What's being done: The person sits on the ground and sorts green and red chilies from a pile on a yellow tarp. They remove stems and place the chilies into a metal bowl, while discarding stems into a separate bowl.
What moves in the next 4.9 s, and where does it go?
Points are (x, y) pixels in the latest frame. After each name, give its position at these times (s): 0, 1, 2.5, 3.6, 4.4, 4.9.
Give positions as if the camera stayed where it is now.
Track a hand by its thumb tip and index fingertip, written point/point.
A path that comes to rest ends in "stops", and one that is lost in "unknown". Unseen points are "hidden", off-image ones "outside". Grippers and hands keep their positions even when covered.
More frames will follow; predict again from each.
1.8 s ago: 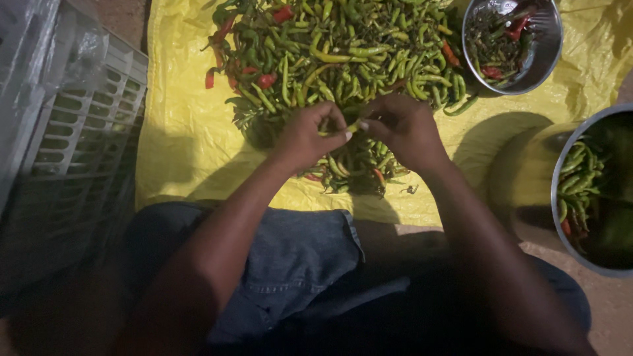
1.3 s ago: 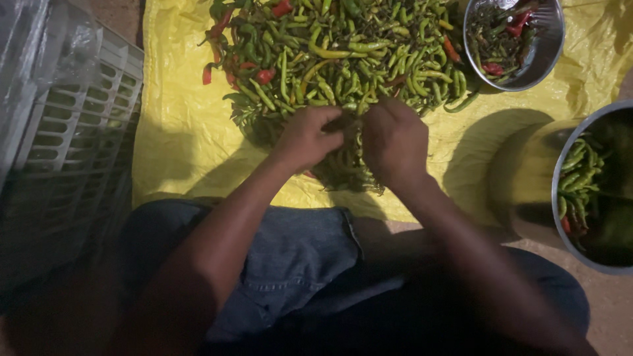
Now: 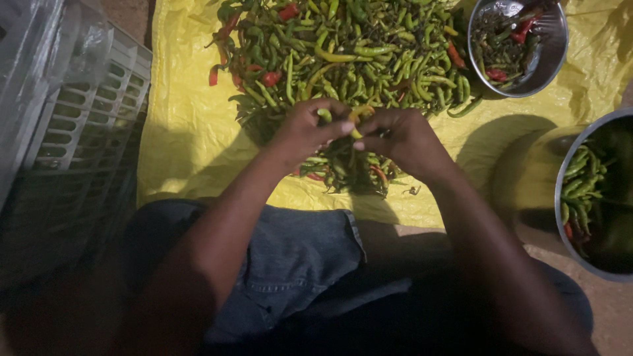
bunch of green chilies: (334, 119) (304, 94) (314, 105) (318, 110) (326, 120) (327, 122)
curved yellow chili: (357, 117) (306, 92) (315, 103) (316, 109) (325, 119) (327, 122)
left hand: (350, 125)/(349, 119) (308, 93)/(309, 81) (333, 110)/(332, 113) (341, 120)/(338, 117) (346, 131)/(347, 123) (348, 133)/(348, 128)
right hand: (360, 145)/(358, 137) (365, 123)/(369, 120) (363, 140)/(354, 122) (384, 136)/(389, 127) (378, 154)/(384, 149) (337, 173)/(357, 163)

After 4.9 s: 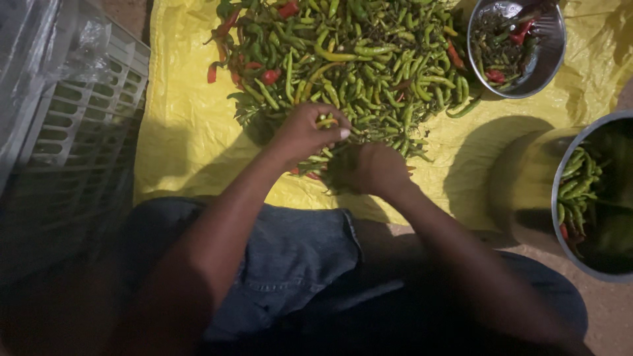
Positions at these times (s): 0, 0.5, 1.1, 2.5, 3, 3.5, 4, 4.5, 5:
bunch of green chilies: (326, 123) (336, 122) (328, 107) (318, 96) (345, 127) (336, 142) (338, 118) (338, 114) (346, 127)
curved yellow chili: (326, 122) (328, 121) (319, 103) (310, 110) hidden hidden hidden hidden hidden
left hand: (347, 134)/(347, 128) (353, 133)/(351, 122) (339, 108)/(334, 103) (319, 107)/(324, 74) (356, 130)/(354, 140) (347, 137)/(350, 141) (353, 141)/(354, 133) (353, 130)/(361, 114) (359, 135)/(360, 143)
right hand: (336, 173)/(355, 163) (355, 153)/(355, 147) (371, 114)/(371, 119) (391, 139)/(398, 137) (370, 123)/(369, 122) (385, 117)/(385, 115) (400, 130)/(412, 128) (375, 114)/(376, 116) (365, 122)/(362, 119)

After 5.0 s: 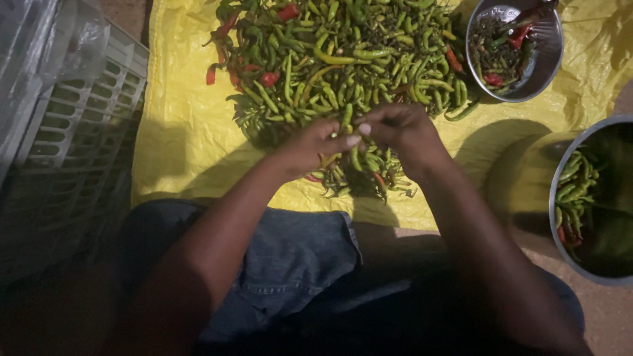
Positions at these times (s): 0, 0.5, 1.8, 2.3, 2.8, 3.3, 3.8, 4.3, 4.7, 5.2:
bunch of green chilies: (344, 131) (334, 114) (330, 110) (321, 107) (306, 100) (330, 112) (334, 118) (293, 92) (319, 103) (336, 127)
left hand: (357, 139)/(359, 147) (349, 131)/(348, 121) (345, 123)/(346, 114) (340, 114)/(343, 106) (330, 106)/(330, 100) (346, 130)/(347, 119) (346, 137)/(340, 128) (315, 98)/(317, 84) (336, 114)/(328, 107) (353, 151)/(351, 134)
right hand: (364, 126)/(360, 123) (399, 100)/(411, 105) (367, 124)/(365, 115) (361, 121)/(362, 130) (362, 128)/(369, 124) (368, 121)/(361, 119) (385, 115)/(389, 114) (353, 146)/(343, 127) (360, 129)/(353, 121) (356, 130)/(355, 130)

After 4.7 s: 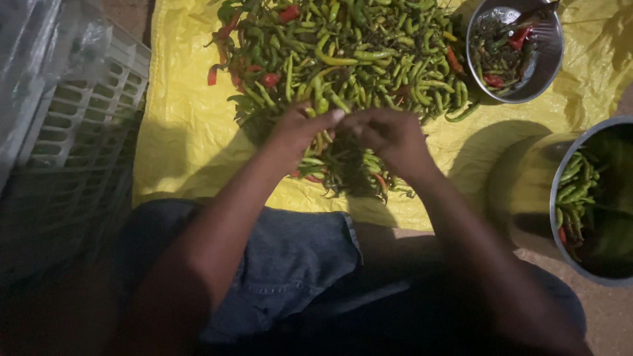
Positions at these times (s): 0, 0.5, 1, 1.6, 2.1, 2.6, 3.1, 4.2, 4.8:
bunch of green chilies: (320, 104) (337, 128) (325, 112) (319, 103) (329, 107) (327, 105) (334, 114) stops
left hand: (337, 114)/(329, 107) (354, 151)/(352, 134) (342, 125)/(339, 126) (336, 117)/(331, 110) (343, 126)/(341, 114) (343, 124)/(335, 117) (346, 131)/(323, 113) (346, 145)/(342, 129) (348, 143)/(346, 125)
right hand: (361, 129)/(354, 122) (357, 131)/(356, 131) (382, 136)/(395, 136) (368, 156)/(375, 157) (357, 142)/(363, 132) (363, 130)/(361, 123) (358, 135)/(357, 133) (363, 138)/(359, 127) (370, 116)/(372, 129)

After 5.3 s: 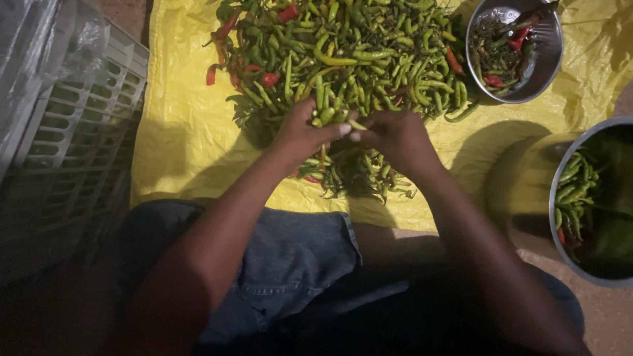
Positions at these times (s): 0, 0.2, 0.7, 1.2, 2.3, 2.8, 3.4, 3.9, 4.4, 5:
bunch of green chilies: (327, 109) (324, 106) (315, 101) (297, 91) (287, 85) (291, 86) (323, 106) (321, 105) (336, 119) (317, 105)
left hand: (348, 128)/(342, 110) (344, 127)/(331, 108) (338, 117)/(332, 103) (319, 100)/(316, 89) (318, 87)/(305, 80) (318, 95)/(310, 88) (339, 120)/(340, 111) (338, 123)/(333, 115) (349, 147)/(347, 132) (334, 113)/(336, 109)
right hand: (358, 137)/(362, 129) (355, 139)/(354, 126) (366, 125)/(363, 122) (398, 102)/(396, 98) (325, 180)/(317, 161) (329, 172)/(329, 154) (351, 134)/(360, 119) (375, 116)/(367, 114) (356, 130)/(364, 133) (343, 135)/(348, 139)

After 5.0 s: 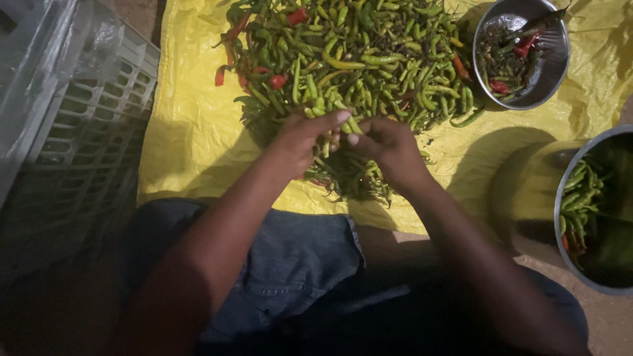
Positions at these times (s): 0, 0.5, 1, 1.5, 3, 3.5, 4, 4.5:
bunch of green chilies: (324, 109) (318, 105) (370, 145) hidden hidden hidden hidden hidden
left hand: (342, 116)/(343, 113) (339, 112)/(341, 112) (382, 128)/(387, 134) unknown
right hand: (350, 139)/(355, 142) (374, 122)/(374, 140) (335, 182)/(340, 168) (335, 183)/(339, 176) (406, 198)/(429, 169) (307, 216)/(315, 198) (337, 205)/(331, 190) (340, 186)/(337, 184)

